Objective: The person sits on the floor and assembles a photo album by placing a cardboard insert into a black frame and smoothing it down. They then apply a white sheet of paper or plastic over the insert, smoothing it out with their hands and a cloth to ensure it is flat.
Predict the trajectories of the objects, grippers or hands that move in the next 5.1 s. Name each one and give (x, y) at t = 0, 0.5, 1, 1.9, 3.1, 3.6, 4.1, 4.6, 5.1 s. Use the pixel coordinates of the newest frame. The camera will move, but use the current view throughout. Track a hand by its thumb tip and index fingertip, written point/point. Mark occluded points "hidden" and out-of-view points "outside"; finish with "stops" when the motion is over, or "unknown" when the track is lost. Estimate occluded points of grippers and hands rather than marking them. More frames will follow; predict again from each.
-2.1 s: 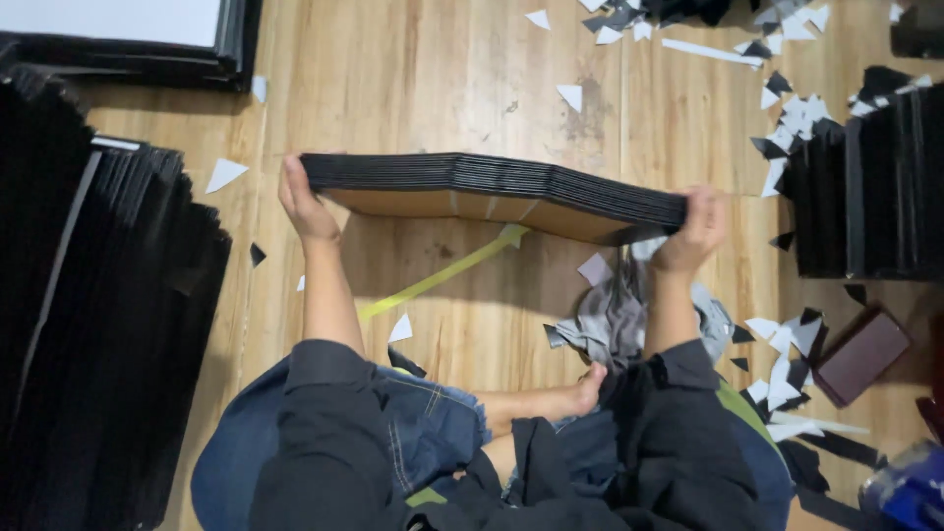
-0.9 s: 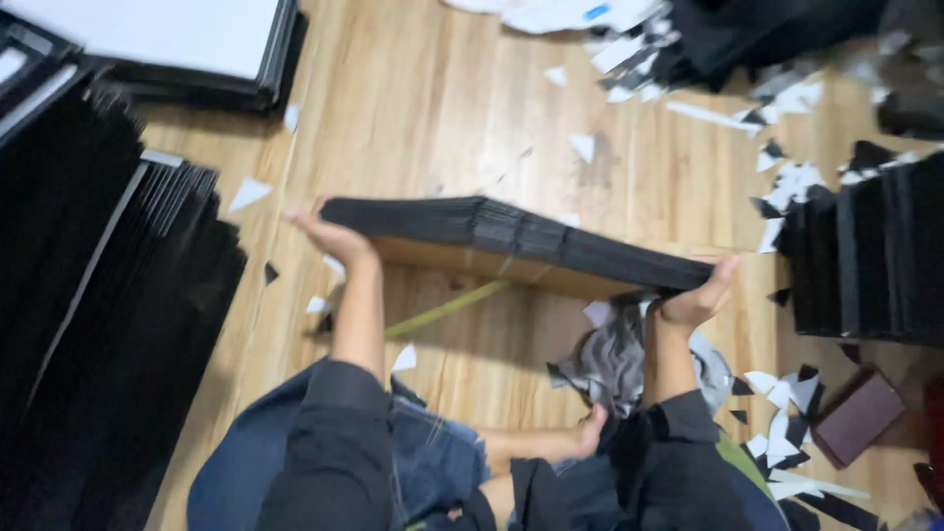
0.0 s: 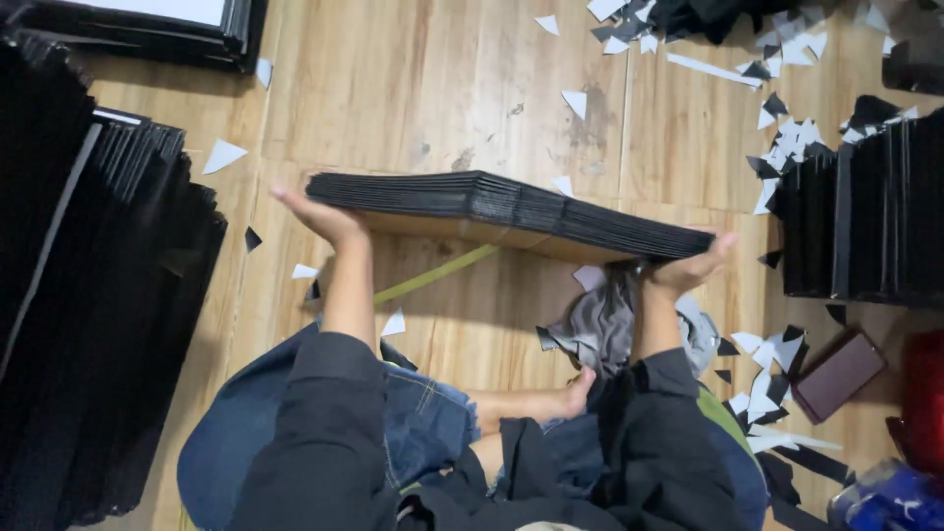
stack of black-edged cardboard album covers: (510, 214) (502, 217) (511, 221) (472, 266) stops
grey cloth: (617, 322) (617, 322) (617, 322) (617, 322) (614, 252) (607, 255) (610, 249) (605, 256) (631, 255)
left hand: (271, 188)/(314, 191) (256, 195)/(312, 204) (263, 203)/(313, 212) (319, 192)/(321, 203) (513, 277)/(495, 231) stops
right hand: (737, 240)/(706, 231) (735, 237)/(689, 239) (744, 249)/(696, 248) (641, 226)/(647, 232) (520, 226)/(528, 200) (504, 229)/(505, 202) (514, 234)/(514, 210) (508, 237)/(512, 210) (547, 237)/(553, 212)

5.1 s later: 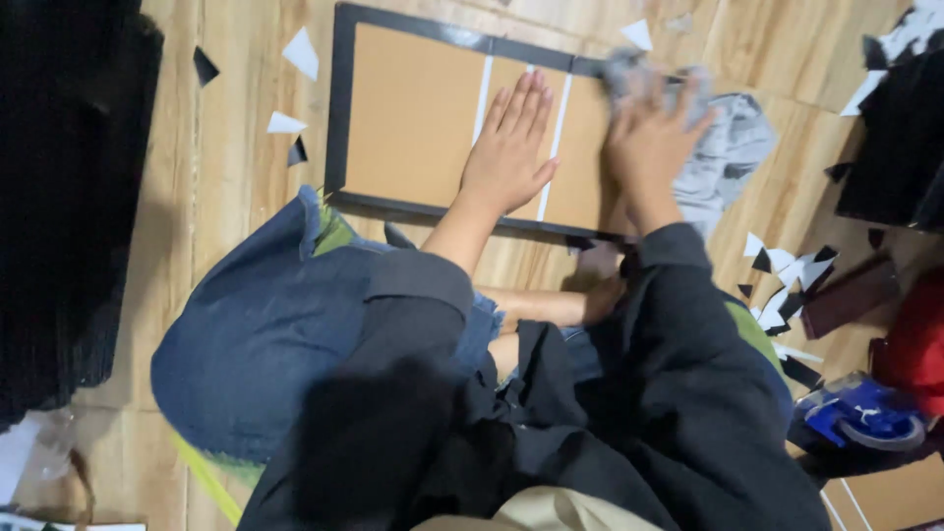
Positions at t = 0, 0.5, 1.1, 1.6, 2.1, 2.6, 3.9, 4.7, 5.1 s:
grey cloth: (708, 150) (704, 148) (692, 144) (694, 147) (689, 158) (701, 151) (695, 154) (692, 137) (693, 147)
left hand: (559, 164)/(549, 95) (561, 162)/(552, 93) (562, 161)/(554, 94) (556, 170)/(553, 91) (553, 171)/(555, 96) (559, 162)/(551, 89) (548, 151)/(558, 95) (550, 148)/(539, 85) (549, 151)/(527, 86)
right hand: (613, 113)/(626, 78) (619, 76)/(622, 78) (597, 63)/(593, 65) (579, 70)/(587, 60) (580, 74)/(589, 69) (586, 90)/(589, 85) (576, 93)/(587, 64) (553, 82)/(552, 46) (560, 70)/(566, 37)

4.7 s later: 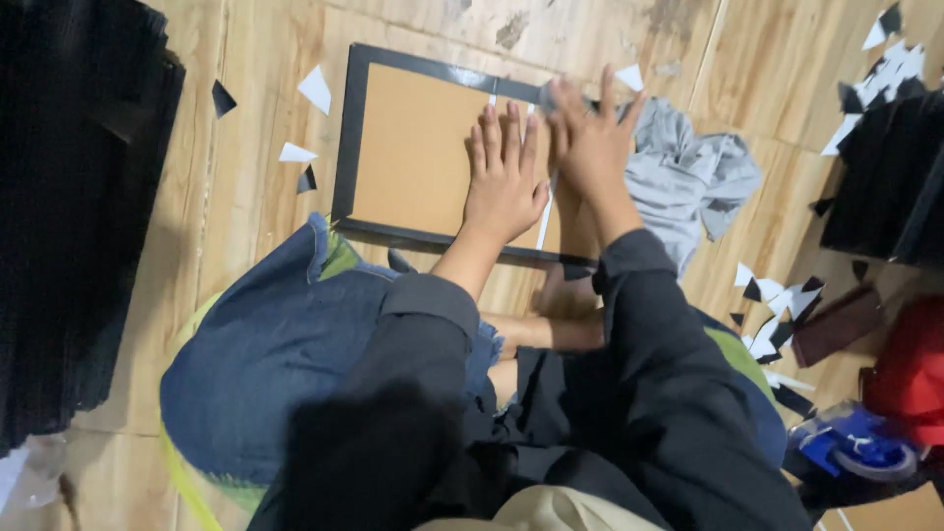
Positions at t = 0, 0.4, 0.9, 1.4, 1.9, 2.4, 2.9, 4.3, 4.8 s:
grey cloth: (681, 174) (682, 184) (680, 193) (701, 191) (683, 198) (693, 188) (707, 197) (647, 186) (661, 188)
left hand: (547, 181)/(538, 123) (547, 183)/(526, 124) (545, 188)/(527, 125) (545, 183)/(531, 122) (550, 191)/(568, 141) (548, 194)/(553, 132) (550, 190)/(528, 119) (475, 121)/(468, 70) (473, 121)/(469, 70)
right hand: (551, 120)/(550, 88) (558, 109)/(564, 79) (558, 135)/(563, 104) (599, 144)/(605, 124) (569, 182)/(577, 184) (605, 114)/(615, 116) (657, 127)/(662, 130) (492, 89)/(499, 92) (538, 106)/(546, 107)

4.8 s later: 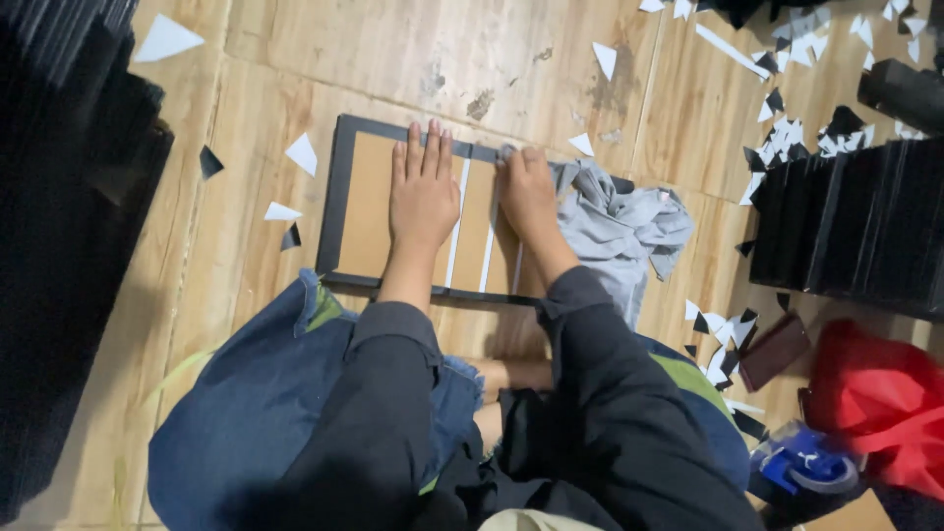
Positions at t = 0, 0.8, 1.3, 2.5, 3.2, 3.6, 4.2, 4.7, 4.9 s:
grey cloth: (619, 229) (636, 228) (635, 235) (650, 237) (649, 238) (664, 235) (661, 242) (664, 246) (646, 250)
left hand: (453, 173)/(448, 129) (466, 180)/(474, 142) (469, 176)/(474, 141) (497, 199)/(474, 151) (504, 210)/(497, 165) stops
right hand: (508, 159)/(515, 161) (546, 168)/(552, 172) (545, 156)/(552, 158) (577, 167)/(585, 167) (561, 188)/(570, 194) (595, 184)/(602, 186) (601, 179)/(609, 182) (614, 186)/(623, 190) (566, 196)/(573, 194)

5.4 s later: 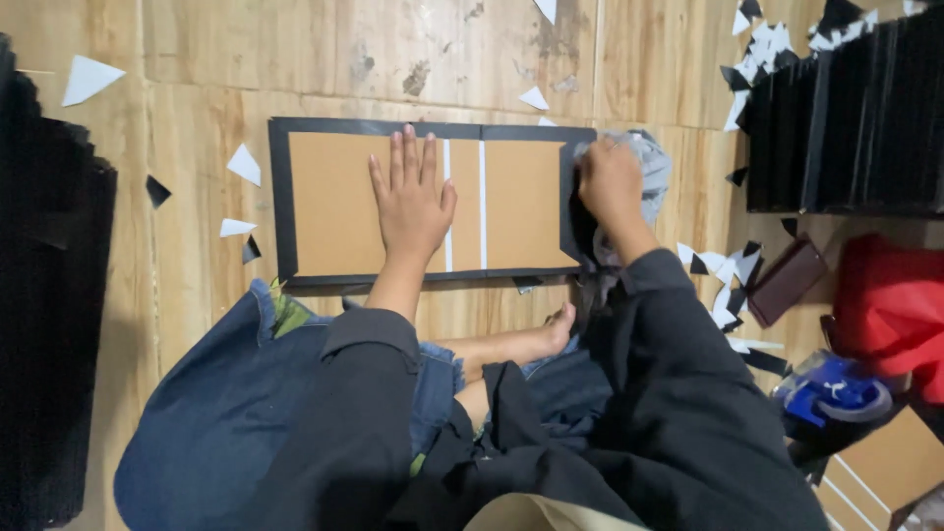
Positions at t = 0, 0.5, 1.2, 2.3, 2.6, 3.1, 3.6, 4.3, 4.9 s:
grey cloth: (637, 184) (624, 191) (580, 196) (597, 189) (617, 188) (628, 203) (637, 198) (606, 192) (621, 181)
left hand: (451, 187)/(433, 142) (448, 187)/(429, 140) (439, 189)/(413, 139) (447, 186)/(402, 136) (446, 186)/(405, 139) (445, 190)/(412, 145) (451, 192)/(417, 145) stops
right hand: (583, 169)/(591, 171) (544, 166)/(549, 164) (431, 149)/(428, 147) (477, 132)/(481, 127) (519, 150)/(521, 128) (554, 198)/(558, 173) (560, 175)/(572, 148) (454, 139)/(453, 114) (506, 164)/(505, 136)

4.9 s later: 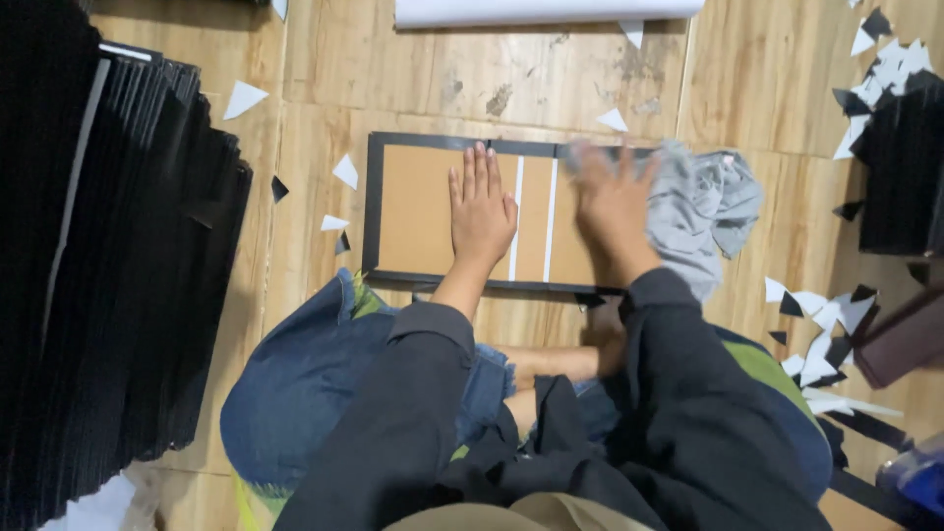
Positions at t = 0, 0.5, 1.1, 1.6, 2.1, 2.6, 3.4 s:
grey cloth: (696, 209) (717, 218) (783, 271) stops
rolled white paper sheet: (547, 9) (547, 9) (547, 9) (544, 24) (527, 147) (563, 197) (569, 213)
left hand: (509, 202)/(492, 158) (508, 206)/(494, 162) (517, 207)/(500, 162) (513, 204)/(498, 160) (597, 248)/(552, 207) (513, 241)/(523, 246) (566, 263)/(586, 229)
right hand: (576, 185)/(578, 159) (630, 184)/(635, 173) (696, 51)/(749, 15) (645, 113)/(667, 52) (622, 240)/(618, 235) (644, 286)/(646, 254) (623, 277)/(624, 283)

